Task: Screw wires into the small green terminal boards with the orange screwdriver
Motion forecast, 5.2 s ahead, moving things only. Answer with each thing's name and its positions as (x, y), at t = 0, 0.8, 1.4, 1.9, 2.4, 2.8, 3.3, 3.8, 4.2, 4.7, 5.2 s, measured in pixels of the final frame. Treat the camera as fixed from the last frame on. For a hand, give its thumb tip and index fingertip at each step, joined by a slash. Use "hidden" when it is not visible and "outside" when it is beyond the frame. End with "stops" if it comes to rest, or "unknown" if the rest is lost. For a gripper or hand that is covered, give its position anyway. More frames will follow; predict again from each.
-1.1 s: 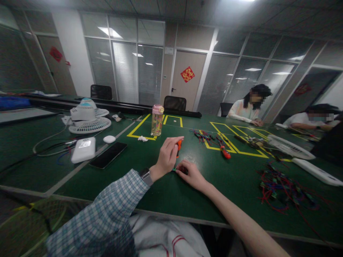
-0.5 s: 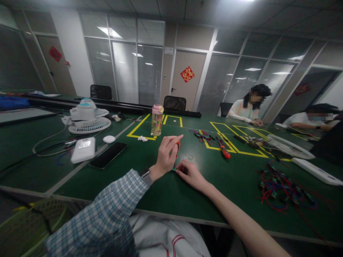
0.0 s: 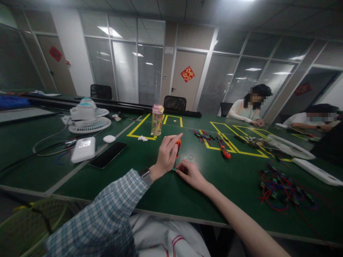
left hand: (176, 145)/(183, 135) (181, 146)/(183, 137) (181, 146)/(183, 138) (181, 147)/(184, 138) (179, 145)/(183, 137) (177, 144)/(183, 136) (177, 144)/(183, 136) (178, 145)/(183, 138) (182, 146)/(183, 138) (185, 146)/(190, 140) (186, 153)/(193, 147)

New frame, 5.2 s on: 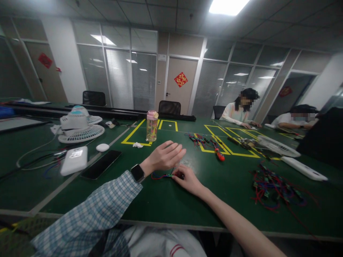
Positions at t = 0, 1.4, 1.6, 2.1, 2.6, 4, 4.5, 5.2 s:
orange screwdriver: hidden (177, 154) (176, 153) (173, 157) hidden (173, 152) (170, 152) (172, 155)
left hand: (181, 159)/(187, 152) (180, 145)/(187, 142) (179, 145)/(184, 141) (181, 150)/(180, 146) (182, 152)/(181, 147) (176, 150)/(178, 144) (174, 149)/(175, 143) (169, 151)/(175, 143)

